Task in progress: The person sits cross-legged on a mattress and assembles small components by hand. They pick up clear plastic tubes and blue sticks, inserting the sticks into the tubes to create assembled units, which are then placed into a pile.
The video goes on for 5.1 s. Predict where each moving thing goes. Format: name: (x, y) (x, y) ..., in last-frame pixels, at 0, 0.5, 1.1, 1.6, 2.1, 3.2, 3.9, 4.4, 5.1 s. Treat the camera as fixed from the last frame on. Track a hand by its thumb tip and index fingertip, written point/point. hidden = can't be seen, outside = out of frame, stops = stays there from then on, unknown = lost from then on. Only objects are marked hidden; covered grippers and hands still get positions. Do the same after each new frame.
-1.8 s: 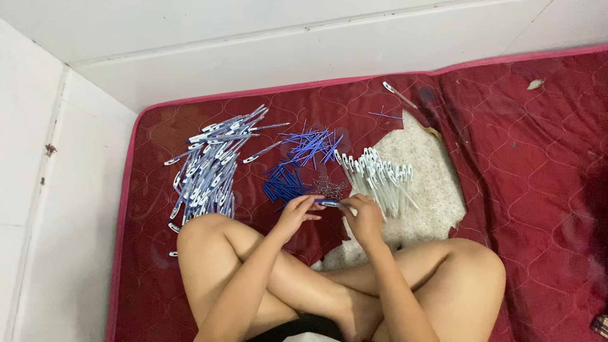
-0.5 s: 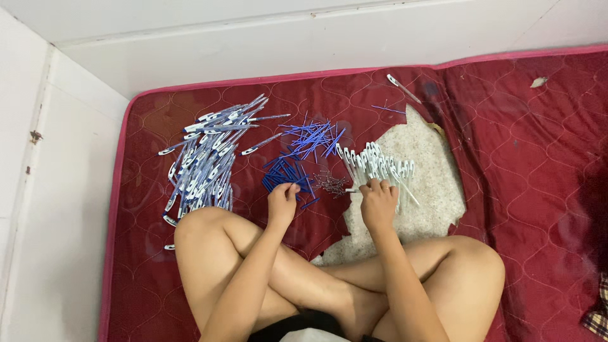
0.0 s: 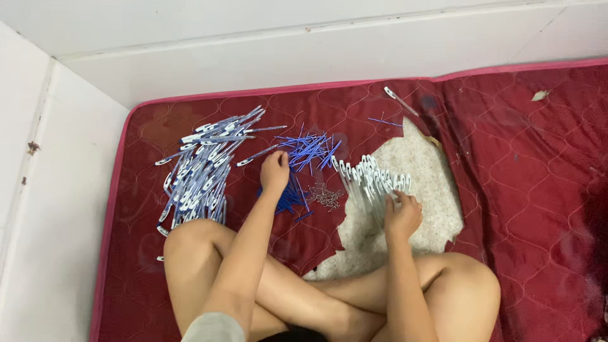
clear pen barrel with white clip: (257, 156) (257, 156) (257, 156) (257, 156) (258, 155) (295, 176) (312, 194) (326, 197) (326, 200)
left hand: (286, 152)/(285, 153) (289, 180)/(272, 177) (294, 188)/(285, 190) (276, 146)/(265, 138) (250, 172)/(240, 168) (290, 182)/(286, 178) (303, 187)/(303, 197) (276, 173)/(280, 176) (303, 181)/(309, 186)
right hand: (387, 197)/(395, 192) (389, 190)/(394, 192) (401, 192)/(408, 192) (400, 193)/(408, 192) (393, 192)/(400, 187) (320, 183)/(330, 166) (322, 201)/(324, 200) (329, 201)/(330, 196) (330, 205)/(330, 199)

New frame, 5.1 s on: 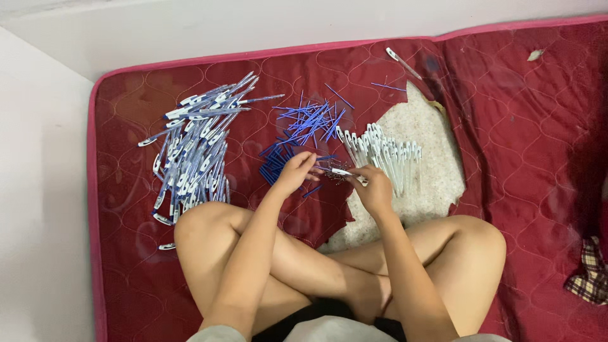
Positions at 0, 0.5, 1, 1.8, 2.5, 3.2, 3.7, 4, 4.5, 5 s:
clear pen barrel with white clip: (346, 174) (360, 174) (339, 170) (419, 166) hidden hidden hidden hidden hidden hidden
clear pen barrel with white clip: hidden hidden hidden hidden hidden (339, 188) (346, 180) (345, 179) (344, 177) (356, 177)
thin blue ink refill: hidden (326, 170) (319, 164) (304, 136) hidden hidden hidden hidden hidden hidden
left hand: (316, 154)/(322, 159) (313, 154)/(315, 159) (315, 154)/(318, 159) (303, 141)/(301, 142) (210, 154)/(211, 155) (331, 180)/(323, 188) (296, 157)/(300, 160) (301, 155)/(309, 156) (312, 157)/(318, 159) (312, 159)/(312, 159)
right hand: (348, 178)/(348, 172) (363, 177)/(362, 174) (332, 175)/(335, 170) (413, 162)/(419, 158) (419, 165)/(423, 160) (353, 191)/(350, 191) (348, 186)/(349, 180) (347, 183)/(349, 179) (346, 181)/(347, 175) (358, 181)/(358, 175)

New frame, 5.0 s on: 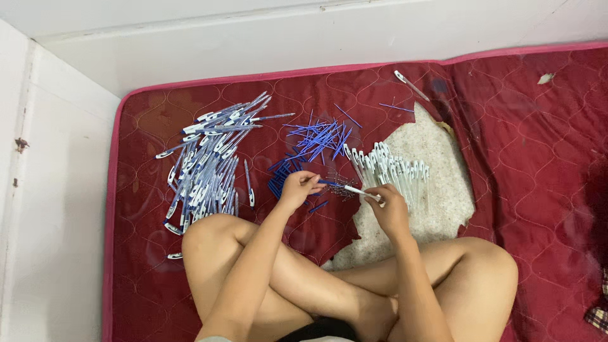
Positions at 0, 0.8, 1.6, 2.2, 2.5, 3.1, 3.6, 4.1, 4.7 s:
clear pen barrel with white clip: (363, 194) (398, 192) hidden hidden hidden hidden hidden hidden hidden
clear pen barrel with white clip: (249, 183) (249, 183) (249, 183) (256, 172) (348, 221) (353, 209) (361, 200) (365, 199) (385, 191)
thin blue ink refill: (330, 184) (314, 175) hidden hidden hidden hidden hidden hidden hidden
thin blue ink refill: hidden hidden hidden hidden hidden hidden hidden (326, 185) (319, 167)
left hand: (320, 175)/(320, 175) (311, 171)/(307, 174) (285, 174)/(277, 167) (241, 182)/(241, 181) (341, 216)/(341, 211) (337, 197)/(337, 205) (314, 171)/(322, 173) (304, 167)/(307, 172) (302, 157)/(304, 159)
right hand: (365, 198)/(365, 192) (397, 191)/(399, 186) (416, 188)/(417, 183) (420, 194)/(426, 188) (348, 218)/(350, 195) (351, 211)/(352, 209) (359, 201)/(361, 197) (364, 200)/(365, 196) (386, 191)/(381, 190)

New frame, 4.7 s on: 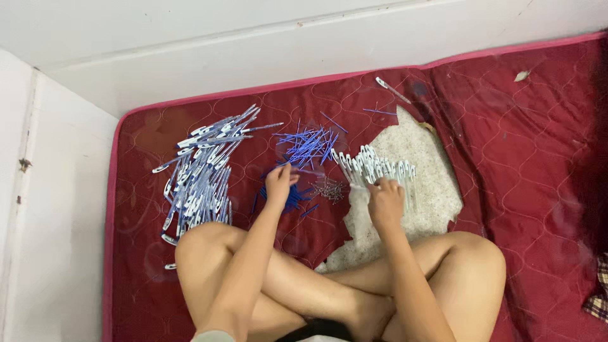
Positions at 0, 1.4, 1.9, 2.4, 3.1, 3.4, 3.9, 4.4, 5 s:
clear pen barrel with white clip: hidden (315, 221) (335, 203) (321, 202) (348, 195) (341, 196) (353, 195) (374, 190) hidden
thin blue ink refill: hidden hidden hidden hidden hidden (313, 189) (316, 191) (305, 175) hidden
left hand: (290, 163)/(293, 166) (319, 208)/(321, 201) (317, 202)/(316, 211) (300, 185)/(307, 195) (271, 176)/(282, 181) (297, 178)/(307, 183) (297, 179)/(304, 183) (291, 163)/(300, 167) (281, 181)/(265, 177)
right hand: (373, 190)/(368, 190) (331, 210)/(329, 195) (354, 200)/(351, 200) (331, 210)/(330, 204) (359, 200)/(357, 196) (354, 201)/(351, 197) (366, 196)/(359, 196) (387, 194)/(383, 192) (391, 191)/(398, 188)

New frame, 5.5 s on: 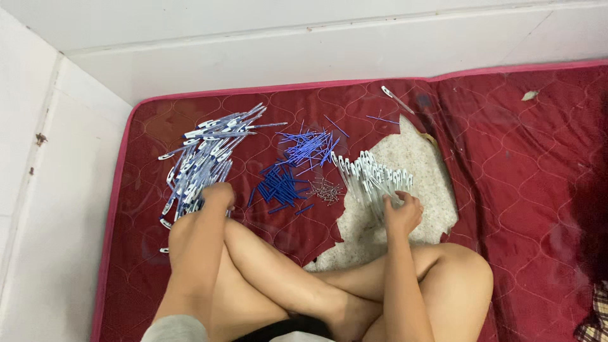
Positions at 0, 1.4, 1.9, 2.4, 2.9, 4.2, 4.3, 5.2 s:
clear pen barrel with white clip: hidden (335, 197) (326, 198) (338, 191) (338, 193) (379, 187) (392, 191) hidden
thin blue ink refill: hidden hidden hidden hidden (313, 188) (301, 172) (302, 165) hidden
left hand: (234, 208)/(226, 196) (316, 192)/(323, 190) (309, 183)/(306, 196) (274, 169)/(282, 173) (301, 175)/(309, 179) (291, 161)/(293, 166) (292, 154)/(293, 157) (229, 190)/(224, 184)
right hand: (385, 198)/(397, 194) (355, 200)/(354, 199) (340, 204)/(340, 201) (353, 198)/(357, 193) (357, 197)/(359, 193) (384, 193)/(386, 189) (396, 194)/(400, 190) (395, 198)/(399, 194)

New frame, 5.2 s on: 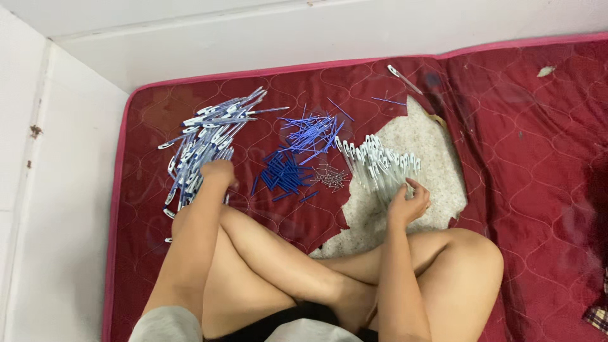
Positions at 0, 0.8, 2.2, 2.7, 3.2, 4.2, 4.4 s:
clear pen barrel with white clip: hidden (327, 202) (335, 185) (355, 182) (367, 186) (359, 185) (356, 185)
left hand: (232, 179)/(227, 173) (323, 210)/(320, 201) (303, 171)/(303, 185) (294, 168)/(295, 181) (278, 167)/(282, 174) (302, 165)/(308, 170) (304, 166)/(308, 172)
right hand: (403, 184)/(407, 180) (336, 196)/(335, 197) (360, 189)/(366, 181) (379, 186)/(387, 178) (390, 189)/(397, 183) (382, 188)/(388, 182) (380, 188)/(386, 181)

